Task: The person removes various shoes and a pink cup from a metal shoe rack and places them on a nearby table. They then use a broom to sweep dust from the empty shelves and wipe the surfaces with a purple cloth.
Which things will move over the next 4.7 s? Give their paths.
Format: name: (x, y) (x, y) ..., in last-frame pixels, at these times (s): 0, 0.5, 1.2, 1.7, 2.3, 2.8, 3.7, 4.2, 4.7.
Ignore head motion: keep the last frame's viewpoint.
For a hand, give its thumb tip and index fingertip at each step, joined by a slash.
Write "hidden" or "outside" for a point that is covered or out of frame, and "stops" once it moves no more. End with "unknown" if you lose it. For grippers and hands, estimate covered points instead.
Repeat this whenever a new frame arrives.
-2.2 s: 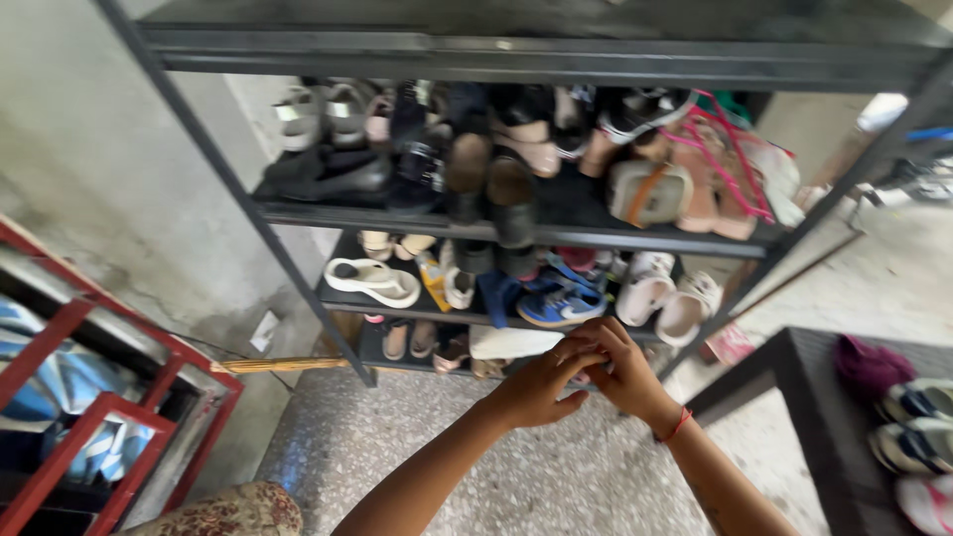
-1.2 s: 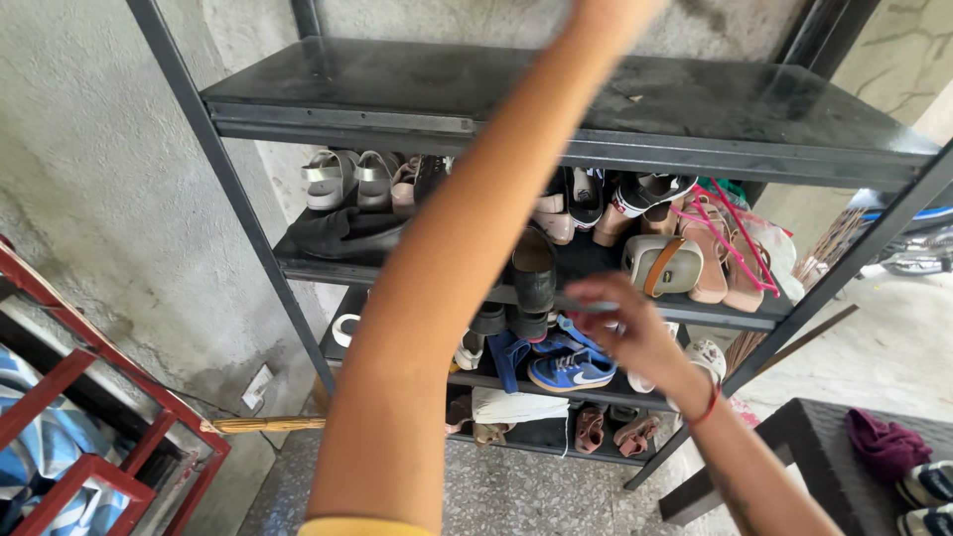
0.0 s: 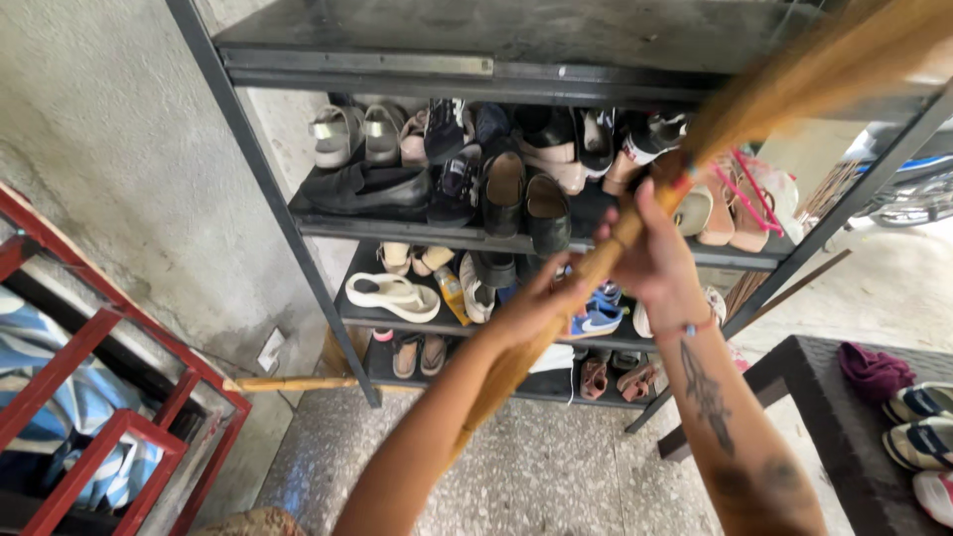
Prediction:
straw broom with black hanging loop: (640, 217) (576, 153) (364, 56) (606, 53) outside (825, 71) (865, 150) outside (640, 81)
left hand: (587, 293)/(584, 263) (572, 176)/(563, 138) (356, 124)/(327, 95) (457, 152)/(427, 117) (597, 300)/(569, 257) (560, 308)/(541, 260) (675, 327)/(673, 279) (663, 338)/(662, 285) (409, 348)/(387, 296)
right hand: (648, 184)/(624, 197) (520, 385)/(495, 344) (437, 126)/(394, 145) (677, 98)/(634, 117) (922, 180)/(902, 177) (822, 161)/(778, 158) outside outside (629, 167)/(610, 156)

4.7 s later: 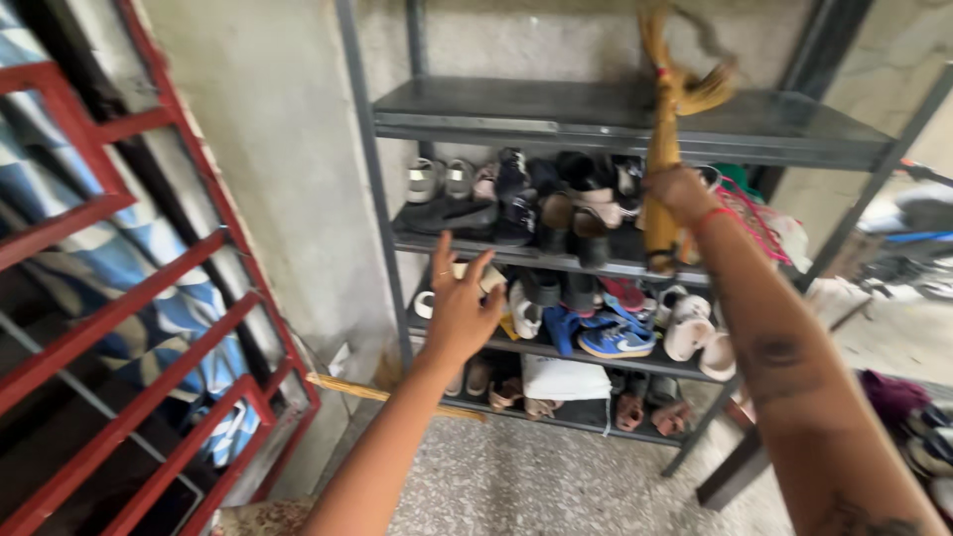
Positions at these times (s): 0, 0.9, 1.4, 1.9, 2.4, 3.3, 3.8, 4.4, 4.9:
straw broom with black hanging loop: (664, 134) (552, 101) (855, 137) (861, 114) (841, 146) (613, 286) (487, 452) outside (415, 500)
left hand: (502, 287)/(492, 250) (459, 279)/(452, 248) (606, 299)/(608, 267) (612, 308)/(616, 278) (567, 332)/(571, 304) (645, 334)/(631, 309) (506, 429)/(512, 439) (431, 411)/(419, 383) (396, 380)/(385, 373)
right hand: (657, 195)/(643, 186) (583, 124)/(565, 136) (893, 180)/(853, 186) (864, 183)/(835, 184) (791, 199)/(786, 198) (672, 472)/(692, 424) (611, 463)/(594, 428) (433, 450)/(430, 452) (388, 441)/(375, 441)

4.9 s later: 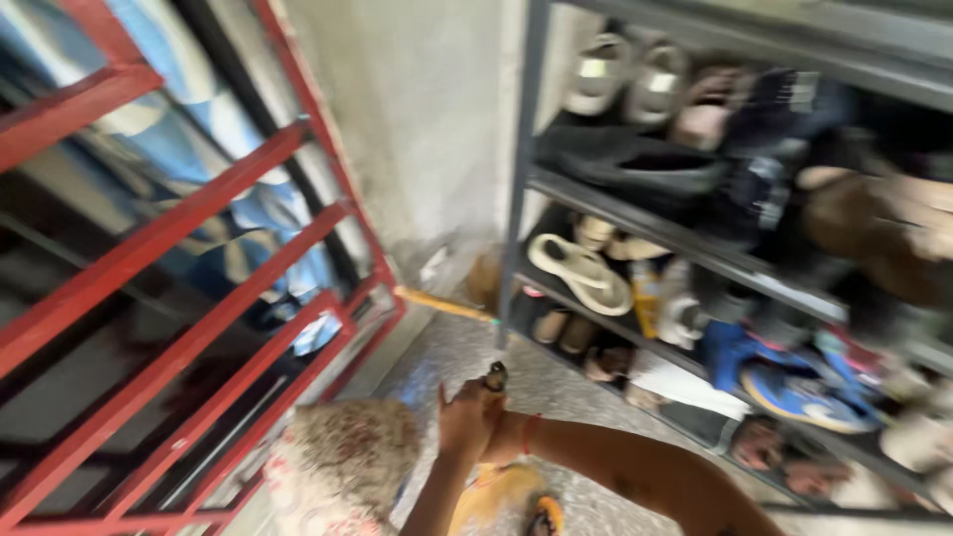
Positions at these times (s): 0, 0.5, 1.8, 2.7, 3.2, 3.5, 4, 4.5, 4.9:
straw broom with black hanging loop: (490, 472) (457, 376) (403, 378) stops
left hand: (503, 400)/(491, 384) (437, 342)/(424, 338) (467, 340)/(473, 324) (694, 446)/(715, 429) outside outside outside outside outside
right hand: (478, 448)/(463, 441) (451, 364)/(451, 364) (466, 347)/(471, 307) (704, 451)/(723, 423) outside outside outside outside outside

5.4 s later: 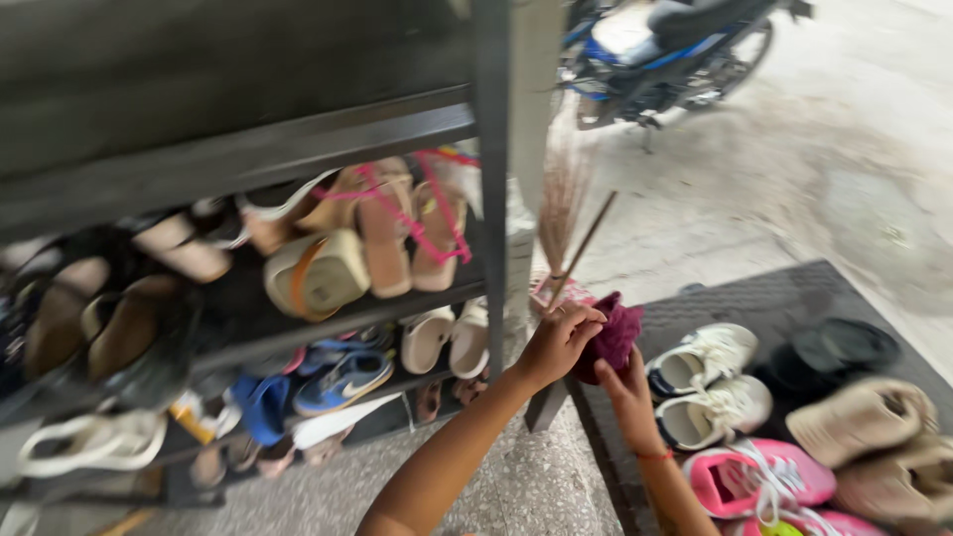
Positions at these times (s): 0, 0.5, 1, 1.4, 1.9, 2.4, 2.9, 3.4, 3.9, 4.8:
purple cloth: (610, 337) (418, 393) (198, 488) (87, 426) outside outside outside outside (275, 15) (16, 115)
left hand: (595, 323)/(596, 316) (410, 296)/(427, 282) (143, 330)/(168, 295) (158, 350)/(182, 296) outside outside outside outside outside outside
right hand: (603, 364)/(622, 333) (492, 350)/(501, 301) (360, 371)/(331, 376) (207, 286)/(187, 243) (161, 223)/(109, 141) outside outside (61, 106)/outside (307, 41)/(290, 22) (13, 147)/(23, 118)

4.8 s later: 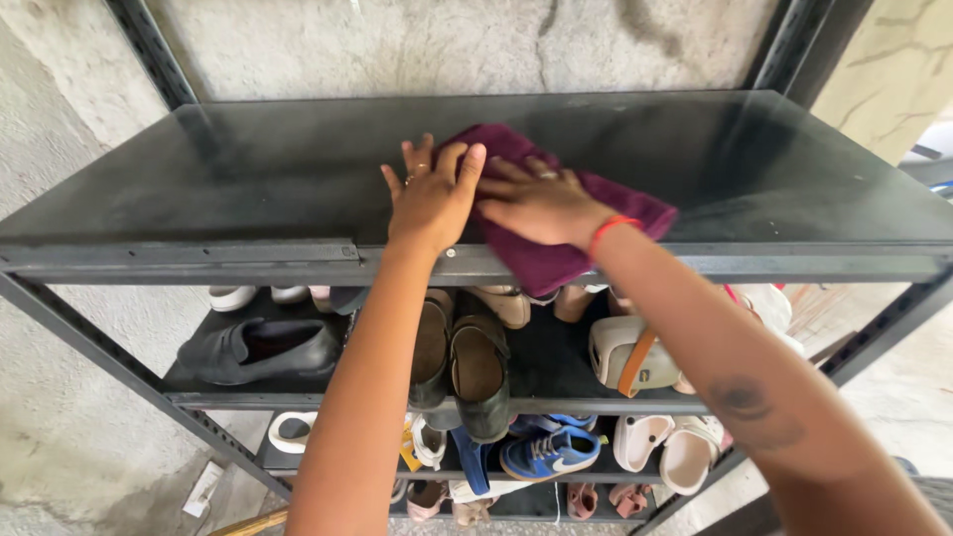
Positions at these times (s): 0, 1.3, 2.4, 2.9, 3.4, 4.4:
purple cloth: (554, 208) (508, 197) (614, 149) (657, 148) (744, 195) (760, 157)
left hand: (482, 153)/(462, 142) (462, 146)/(470, 129) (510, 203)/(465, 164) (501, 227)/(460, 181) (641, 180)/(610, 138) (670, 155)/(637, 126)
right hand: (488, 214)/(477, 189) (445, 211)/(427, 176) (543, 146)/(553, 125) (626, 151)/(617, 138) (700, 210)/(684, 196) (714, 154)/(717, 131)

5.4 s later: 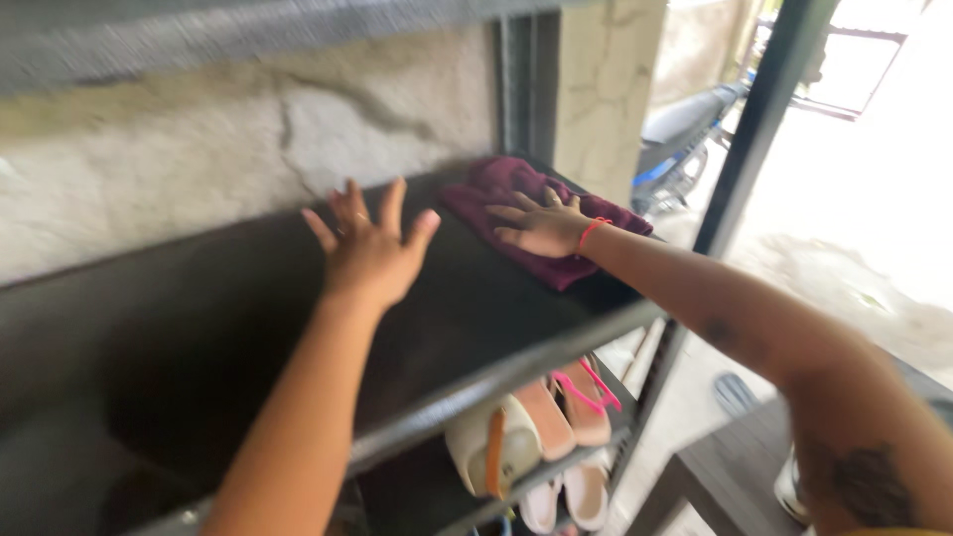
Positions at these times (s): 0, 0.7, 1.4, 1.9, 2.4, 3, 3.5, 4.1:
purple cloth: (536, 220) (605, 253) (20, 491) (326, 337) (418, 245) (49, 408) (153, 470) (202, 314)
left hand: (430, 218)/(393, 182) (220, 278)/(180, 255) outside outside outside outside outside outside
right hand: (501, 238)/(491, 211) (536, 280)/(529, 253) outside (286, 367)/(261, 337) (364, 259)/(362, 247) outside (132, 506)/(97, 481) (143, 337)/(154, 292)

